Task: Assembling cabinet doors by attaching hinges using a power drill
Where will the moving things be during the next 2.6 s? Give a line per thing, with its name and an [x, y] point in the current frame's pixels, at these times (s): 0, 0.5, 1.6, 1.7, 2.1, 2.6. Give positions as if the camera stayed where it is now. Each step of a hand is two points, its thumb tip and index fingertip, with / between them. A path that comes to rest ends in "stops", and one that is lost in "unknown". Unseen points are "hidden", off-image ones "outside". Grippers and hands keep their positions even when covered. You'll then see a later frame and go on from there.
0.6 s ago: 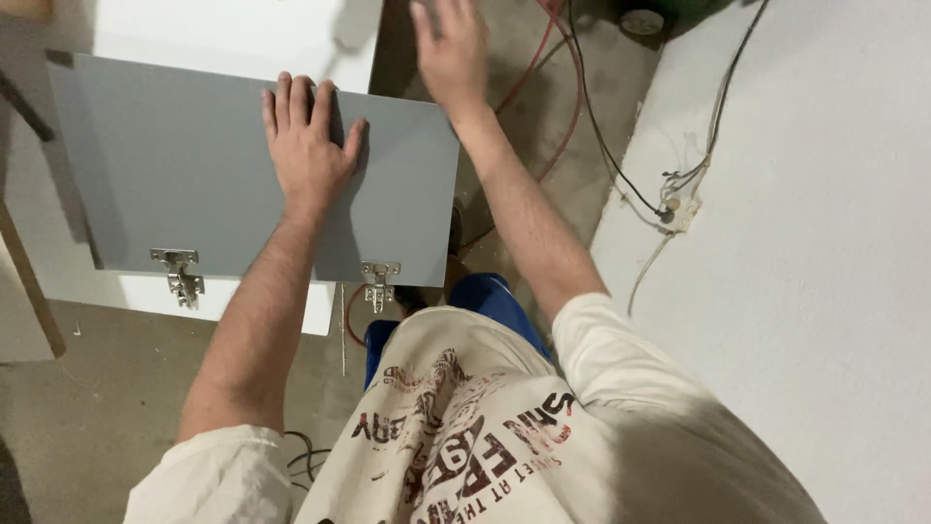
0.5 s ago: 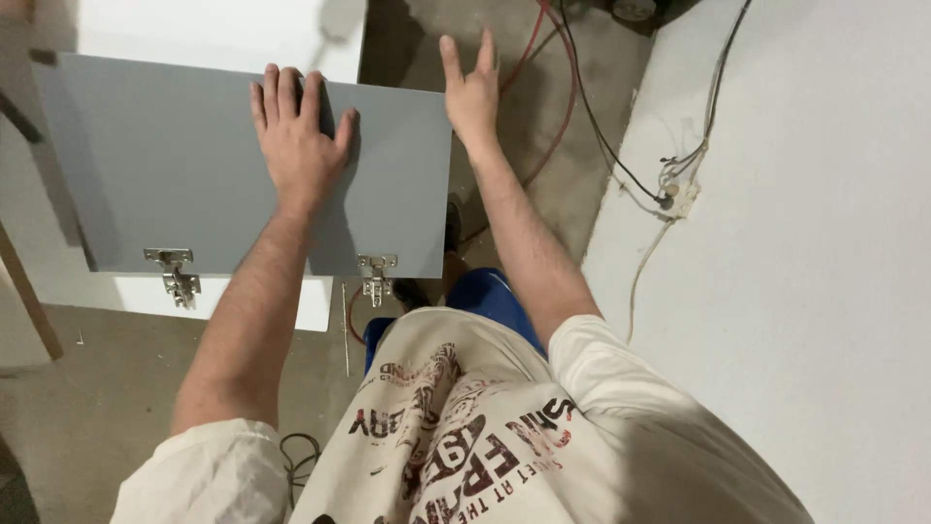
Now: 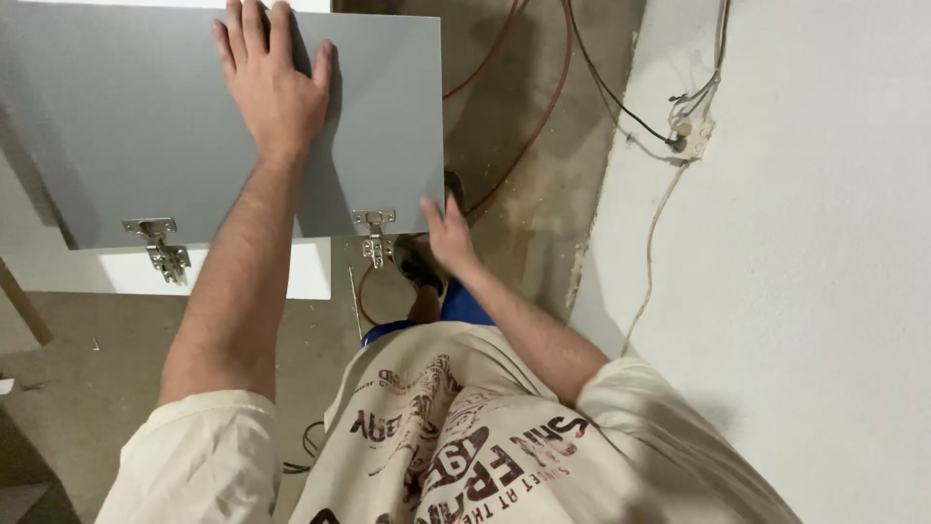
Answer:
left hand: [326, 43]/[285, 2] [329, 47]/[288, 10] [330, 57]/[284, 13] [329, 55]/[283, 13] [340, 48]/outside [343, 181]/[342, 179]
right hand: [427, 201]/[441, 199] [436, 223]/[454, 230] [415, 16]/[420, 5] [407, 41]/[439, 33] [428, 259]/[427, 265] [483, 119]/[478, 134]

